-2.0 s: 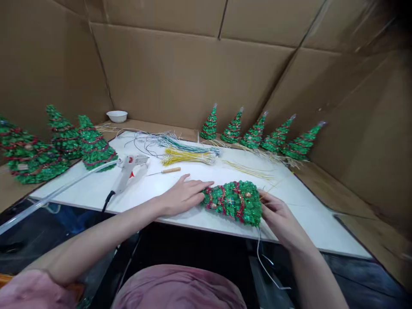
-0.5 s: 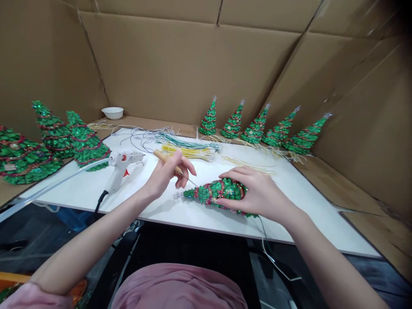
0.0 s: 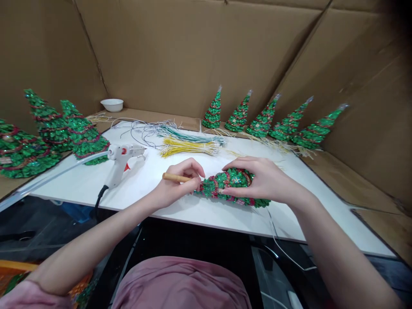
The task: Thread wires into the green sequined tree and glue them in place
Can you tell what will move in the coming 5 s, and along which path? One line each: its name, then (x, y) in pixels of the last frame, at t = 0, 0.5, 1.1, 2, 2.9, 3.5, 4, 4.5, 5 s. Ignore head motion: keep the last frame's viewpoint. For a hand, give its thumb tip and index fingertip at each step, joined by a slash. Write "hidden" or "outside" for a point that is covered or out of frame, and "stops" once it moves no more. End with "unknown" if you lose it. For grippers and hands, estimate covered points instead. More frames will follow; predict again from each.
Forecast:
left hand: (200, 183)/(201, 179) (199, 182)/(204, 187) (197, 180)/(202, 184) (197, 182)/(202, 187) (195, 182)/(201, 187) (195, 182)/(201, 188) (197, 184)/(201, 190) stops

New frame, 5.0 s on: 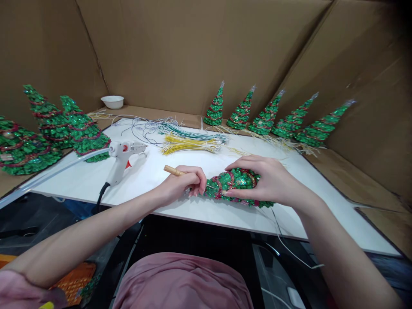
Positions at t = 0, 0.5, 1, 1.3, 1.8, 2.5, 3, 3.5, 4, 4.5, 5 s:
green sequined Christmas tree with star: (238, 186) (237, 186) (232, 187) (230, 193) (241, 190) (237, 190) (235, 178) (249, 174) stops
wooden-handled awl: (185, 176) (185, 176) (184, 175) (186, 175) (178, 174) (185, 189) (186, 193) (215, 201) (221, 201) (219, 189) (229, 216)
left hand: (198, 183)/(202, 190) (198, 185)/(201, 193) (197, 180)/(202, 186) (202, 181)/(207, 187) (192, 178)/(198, 184) (201, 189)/(209, 197) (208, 192)/(209, 193) (232, 191)/(243, 197) (239, 191)/(241, 201) (238, 185)/(237, 194) (244, 195)/(240, 209)
right hand: (225, 191)/(227, 175) (225, 192)/(227, 175) (221, 198)/(219, 176) (221, 186)/(222, 191) (252, 153)/(255, 158) (219, 194)/(212, 167) (225, 187)/(230, 169) (242, 183)/(251, 160) (246, 183)/(252, 161) stops

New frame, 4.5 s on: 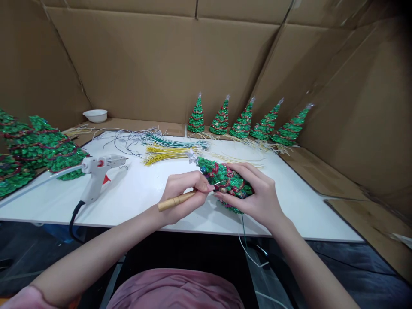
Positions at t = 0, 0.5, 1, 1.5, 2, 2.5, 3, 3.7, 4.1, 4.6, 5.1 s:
wooden-handled awl: (188, 197) (198, 223) (200, 228) (194, 209) (183, 199) (189, 207) (191, 210) (201, 218) (194, 207) (187, 201) (186, 202)
left hand: (205, 191)/(204, 200) (211, 200)/(208, 214) (213, 200)/(208, 218) (211, 196)/(211, 209) (204, 192)/(203, 203) (208, 200)/(209, 210) (210, 201)/(212, 211) (215, 201)/(215, 218) (210, 197)/(209, 212) (207, 194)/(206, 207) (207, 196)/(207, 205)

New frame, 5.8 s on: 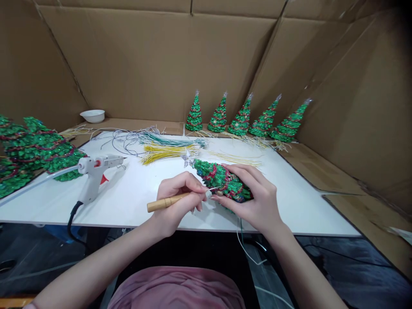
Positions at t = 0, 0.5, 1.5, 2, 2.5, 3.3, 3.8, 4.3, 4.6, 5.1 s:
wooden-handled awl: (180, 199) (179, 199) (180, 208) (188, 225) (202, 237) (186, 216) (182, 211) (182, 207) (180, 204) (180, 203)
left hand: (201, 195)/(202, 196) (202, 196)/(202, 199) (203, 199)/(205, 210) (206, 204)/(212, 214) (213, 207)/(211, 225) (206, 201)/(208, 214) (204, 201)/(203, 214) (203, 199)/(205, 212) (201, 197)/(200, 210) (204, 195)/(205, 200)

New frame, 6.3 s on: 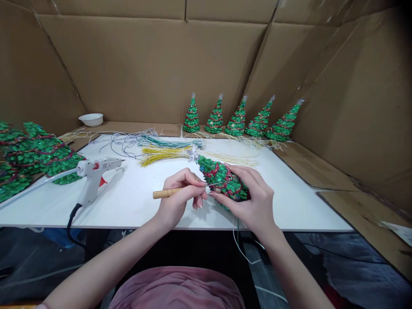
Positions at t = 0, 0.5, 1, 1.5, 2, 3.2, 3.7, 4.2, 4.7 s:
wooden-handled awl: (180, 191) (167, 187) (169, 192) (162, 203) (139, 188) (122, 210) (124, 215) (131, 215) (133, 218)
left hand: (202, 188)/(199, 190) (190, 185)/(186, 185) (194, 189)/(190, 190) (183, 210)/(182, 208) (160, 187)/(152, 156) (152, 201)/(148, 147) (155, 209)/(154, 153) (158, 212)/(161, 160) (161, 218)/(168, 166)
right hand: (210, 191)/(223, 168) (214, 189)/(226, 169) (212, 191)/(225, 170) (212, 192)/(225, 171) (209, 194)/(222, 172) (226, 187)/(231, 174) (249, 183)/(266, 156) (230, 169)/(228, 161) (242, 162)/(237, 169)

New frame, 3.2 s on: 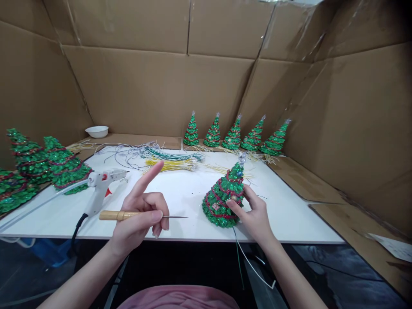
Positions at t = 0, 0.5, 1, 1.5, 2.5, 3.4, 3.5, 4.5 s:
wooden-handled awl: (136, 216) (138, 221) (142, 222) (145, 225) (134, 216) (147, 207) (161, 208) (186, 206)
left hand: (163, 209)/(158, 162) (165, 216)/(163, 166) (166, 220)/(168, 172) (169, 225)/(175, 179) (159, 209)/(157, 167) (167, 194)/(175, 196) (179, 197)/(185, 206) (204, 198)/(202, 217)
right hand: (226, 198)/(229, 186) (245, 195)/(258, 172) (229, 182)/(226, 175) (238, 176)/(234, 182) (314, 189)/(323, 197) (230, 208)/(235, 171) (229, 205)/(239, 167) (233, 202)/(240, 184)

